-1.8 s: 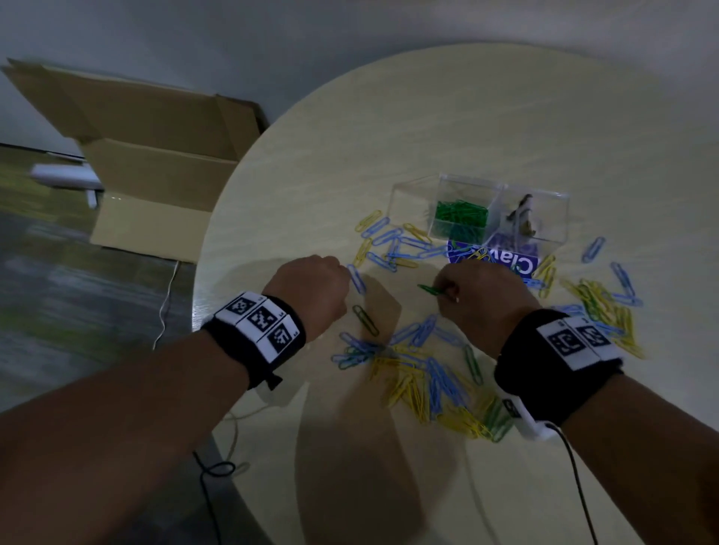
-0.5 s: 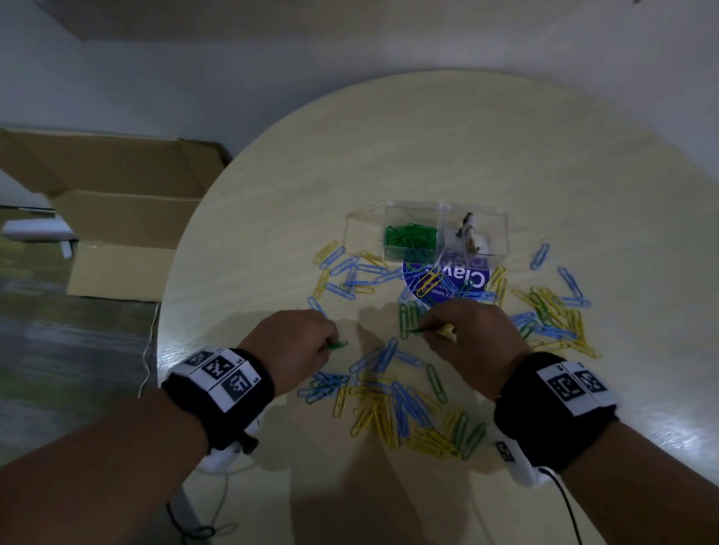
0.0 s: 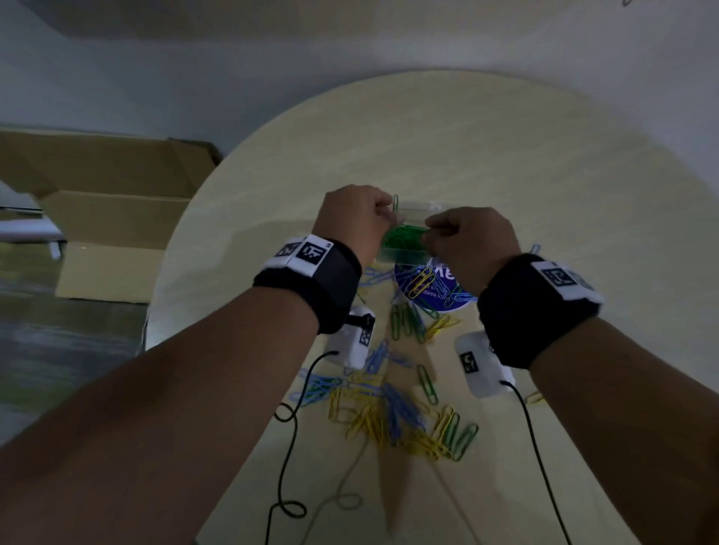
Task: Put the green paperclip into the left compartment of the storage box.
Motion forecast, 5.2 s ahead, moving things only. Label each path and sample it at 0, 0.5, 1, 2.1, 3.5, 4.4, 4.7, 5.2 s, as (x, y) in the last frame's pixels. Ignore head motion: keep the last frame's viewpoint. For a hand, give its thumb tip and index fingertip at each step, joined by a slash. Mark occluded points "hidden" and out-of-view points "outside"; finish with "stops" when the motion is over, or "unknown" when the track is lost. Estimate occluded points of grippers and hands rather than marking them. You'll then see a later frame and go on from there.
green paperclip: (395, 321) (395, 321) (383, 336) (368, 335) (386, 228) hidden hidden hidden
green paperclip: hidden hidden (455, 304) (455, 340) (446, 244) hidden hidden hidden
left hand: (398, 216)/(388, 205) (365, 362)/(394, 341) (352, 329)/(376, 328) (360, 331)/(366, 324) (392, 244)/(387, 235) (401, 343)/(410, 323) (437, 366)/(450, 333) (457, 400)/(472, 371)
right hand: (425, 235)/(425, 223) (433, 397)/(419, 343) (455, 311)/(454, 317) (468, 350)/(467, 350) (459, 252)/(450, 248) (443, 428)/(429, 362) (534, 387)/(521, 353) (547, 447)/(521, 402)

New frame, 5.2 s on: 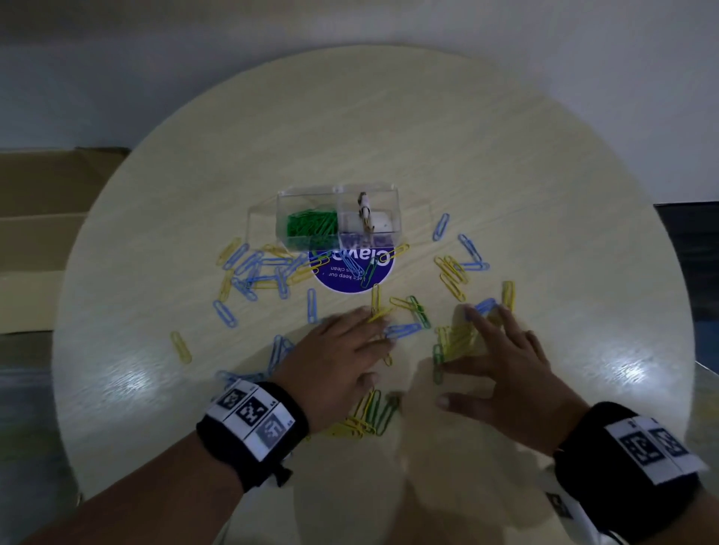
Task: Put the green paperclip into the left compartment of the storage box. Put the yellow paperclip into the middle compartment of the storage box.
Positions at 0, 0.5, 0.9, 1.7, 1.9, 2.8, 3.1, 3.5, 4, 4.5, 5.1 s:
green paperclip: (388, 414) (388, 414) (388, 414) (388, 414) (388, 414) (388, 414) (388, 414) (388, 414) (391, 407) (376, 298) hidden
green paperclip: (373, 407) (373, 407) (373, 407) (373, 407) (373, 407) (373, 407) (374, 410) (350, 388) (328, 380) (279, 223) hidden
green paperclip: (438, 363) (438, 363) (438, 363) (438, 363) (438, 363) (434, 370) (435, 390) (422, 400) hidden hidden hidden
green paperclip: (418, 312) (401, 325) (399, 341) (488, 332) (491, 336) hidden hidden hidden hidden hidden hidden
left hand: (375, 376)/(389, 346) (354, 320)/(368, 296) (343, 299)/(341, 296) (332, 296)/(333, 296) (337, 306)/(338, 304) (350, 415)/(354, 392) (376, 422)/(372, 408) (343, 406)/(338, 399) (322, 391)/(326, 378) (280, 232)/(275, 224) (279, 208)/(285, 203)
right hand: (444, 408)/(433, 369) (426, 374)/(415, 346) (408, 354)/(427, 348) (497, 351)/(500, 349) (499, 352)/(496, 333) (447, 369)/(442, 365) (448, 380)/(444, 375) (442, 395)/(439, 390) (400, 410)/(404, 403) (392, 311)/(391, 307) (338, 206)/(330, 197)

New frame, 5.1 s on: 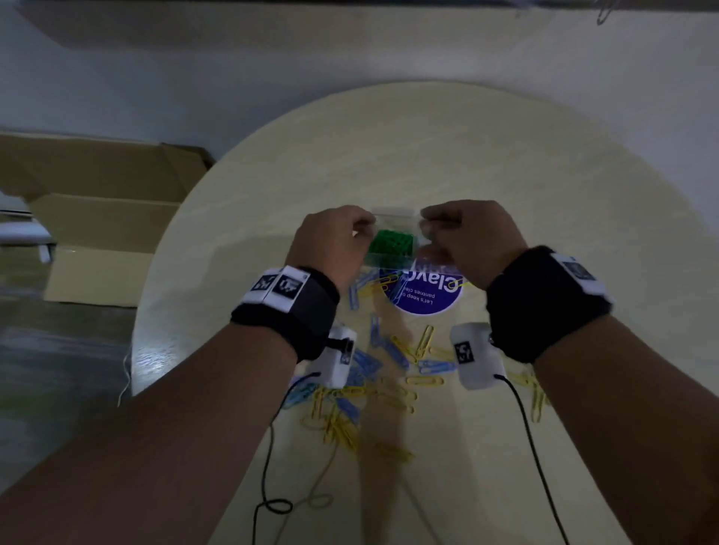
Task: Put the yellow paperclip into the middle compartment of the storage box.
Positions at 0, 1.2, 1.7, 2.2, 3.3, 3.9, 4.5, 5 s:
green paperclip: hidden (299, 388) (299, 388) (290, 373) hidden hidden hidden hidden
left hand: (372, 226)/(375, 222) (305, 473)/(319, 447) (272, 393)/(287, 362) (280, 390)/(281, 381) (310, 292)/(312, 293) (393, 396)/(410, 358) (407, 380)/(410, 328) (451, 315)/(473, 282)
right hand: (426, 231)/(418, 222) (385, 498)/(377, 407) (347, 490)/(349, 421) (361, 414)/(391, 378) (402, 297)/(398, 296) (439, 407)/(440, 353) (486, 360)/(511, 305) (583, 367)/(593, 323)

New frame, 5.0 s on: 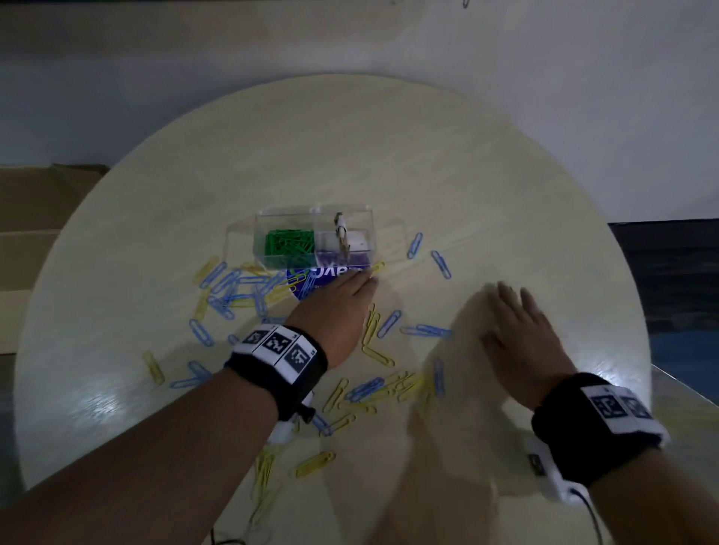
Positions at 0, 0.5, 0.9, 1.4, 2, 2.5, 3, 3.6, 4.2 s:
small bunch of yellow paperclips: (315, 463) (315, 463) (315, 463) (315, 463) (307, 457) (309, 458) (325, 460) (346, 425) (317, 265)
small bunch of yellow paperclips: hidden (477, 323) (432, 350) (442, 384) (399, 377) (416, 384) (411, 388) (428, 431) (434, 383)
left hand: (358, 305)/(377, 270) (336, 297)/(342, 294) (312, 340)/(316, 336) (311, 422)/(316, 421) (305, 451)/(306, 446) (315, 485)/(307, 455) (310, 478)/(312, 470) (324, 420)/(339, 412) (314, 277)/(316, 269)
right hand: (485, 335)/(493, 292) (491, 338)/(490, 327) (444, 367)/(441, 360) (456, 405)/(453, 396) (421, 401)/(415, 400) (420, 391)/(411, 368) (409, 390)/(411, 383) (426, 436)/(428, 424) (421, 400)/(425, 399)

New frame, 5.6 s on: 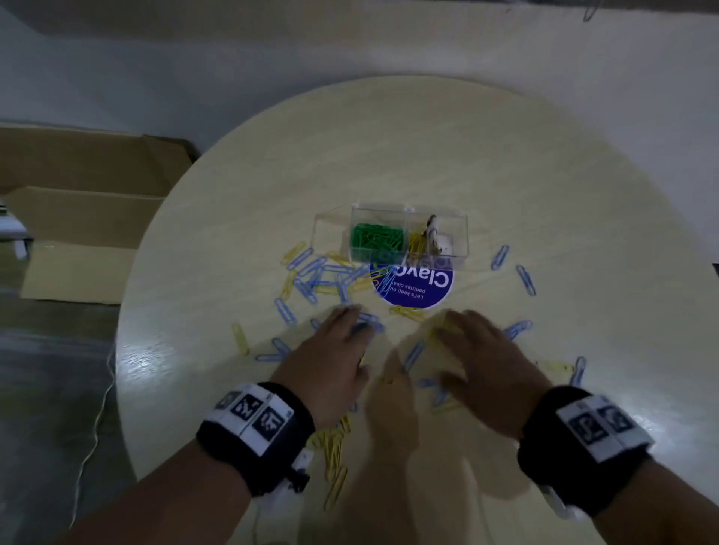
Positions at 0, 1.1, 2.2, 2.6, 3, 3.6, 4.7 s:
yellow paperclip: (240, 338) hidden (227, 321) hidden hidden hidden hidden
yellow paperclip: hidden hidden (286, 267) (286, 267) (289, 269) (277, 279) (292, 301)
left hand: (369, 365)/(374, 324) (307, 302)/(302, 268) (225, 328)/(229, 321) (270, 271)/(286, 261) (277, 266)/(287, 263) (270, 279)/(279, 277) (280, 309)/(285, 304)
right hand: (437, 374)/(433, 328) (429, 333)/(427, 292) (352, 286)/(342, 268) (372, 294)/(376, 305) (397, 306)/(397, 295) (374, 298)/(355, 288) (344, 321)/(353, 308)

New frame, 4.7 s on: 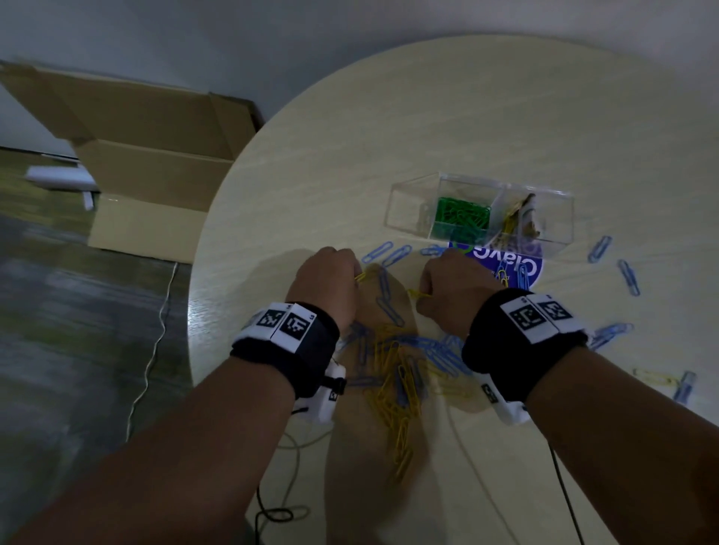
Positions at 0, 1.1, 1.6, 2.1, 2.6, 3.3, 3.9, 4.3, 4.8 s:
yellow paperclip: (365, 273) (482, 196) hidden hidden hidden hidden hidden hidden hidden
yellow paperclip: (418, 293) (550, 261) (578, 242) (575, 197) (570, 200) hidden hidden hidden hidden
left hand: (351, 280)/(357, 276) (486, 210)/(478, 200) (523, 179)/(511, 186) (517, 200)/(514, 199) (514, 218)/(510, 189) (473, 212)/(476, 207) (528, 221)/(514, 238) (523, 237)/(507, 243) (522, 227)/(496, 237)
right hand: (418, 300)/(427, 288) (546, 264)/(544, 264) (579, 253)/(576, 249) (567, 208)/(574, 208) (567, 211)/(581, 192) (533, 200)/(534, 199) (555, 230)/(577, 206) (559, 227)/(579, 206) (546, 215)/(557, 227)

